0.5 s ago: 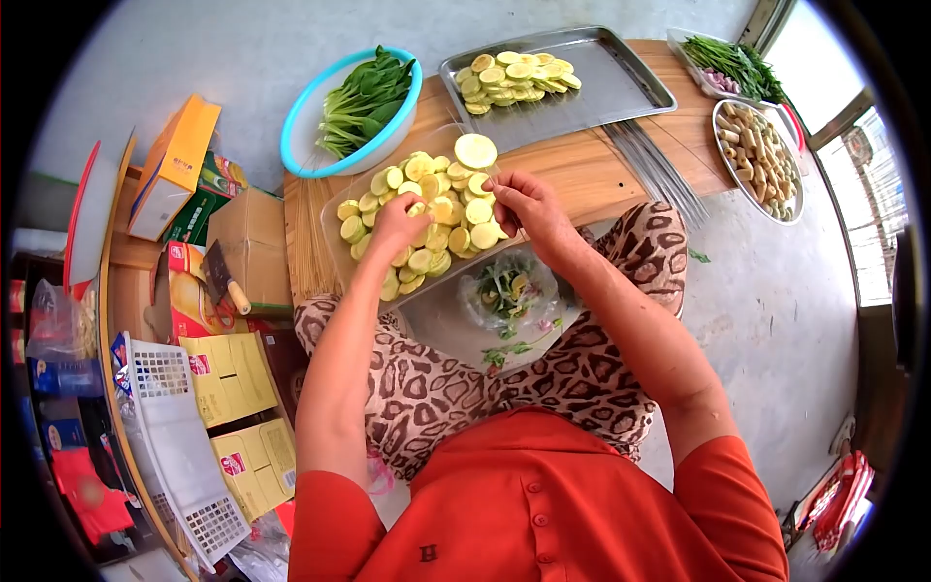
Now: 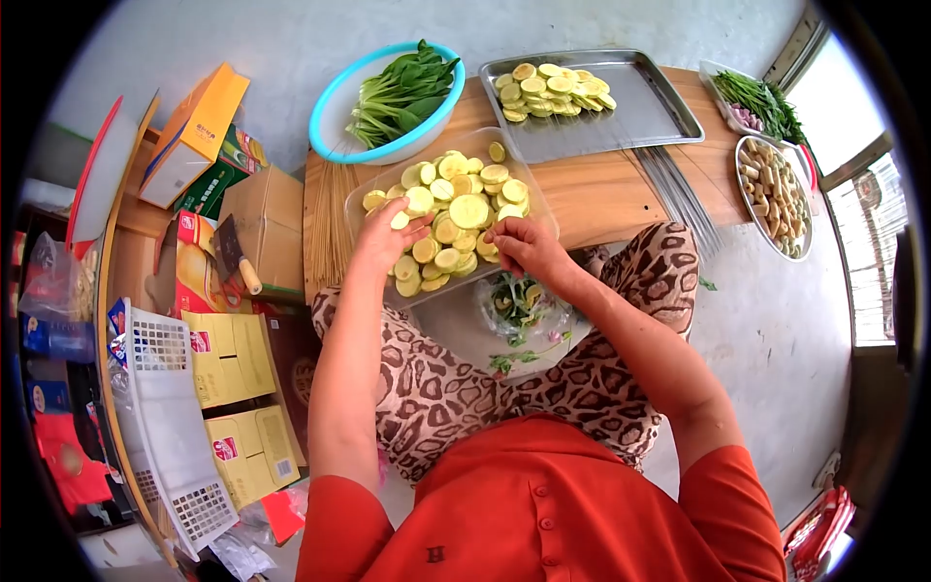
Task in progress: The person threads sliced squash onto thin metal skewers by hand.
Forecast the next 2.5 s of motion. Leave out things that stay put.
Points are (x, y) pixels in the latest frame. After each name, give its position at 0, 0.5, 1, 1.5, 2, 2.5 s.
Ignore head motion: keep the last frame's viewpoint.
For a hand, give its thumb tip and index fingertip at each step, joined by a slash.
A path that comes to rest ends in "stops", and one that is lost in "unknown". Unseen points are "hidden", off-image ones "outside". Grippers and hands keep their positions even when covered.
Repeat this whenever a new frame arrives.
thin skewer with a large squash slice: (470, 212) (464, 209) (466, 223) (467, 229) stops
small squash slice: (400, 220) (394, 214) (388, 203) (389, 202) (393, 205) (403, 211)
left hand: (410, 199)/(411, 197) (396, 190)/(404, 185) (408, 203)/(405, 190) (412, 208)/(405, 189) (417, 211)/(406, 183) (427, 217)/(417, 184)
right hand: (497, 238)/(490, 243) (492, 237)/(488, 243) (499, 251)/(492, 254) (502, 255)/(497, 260) stops

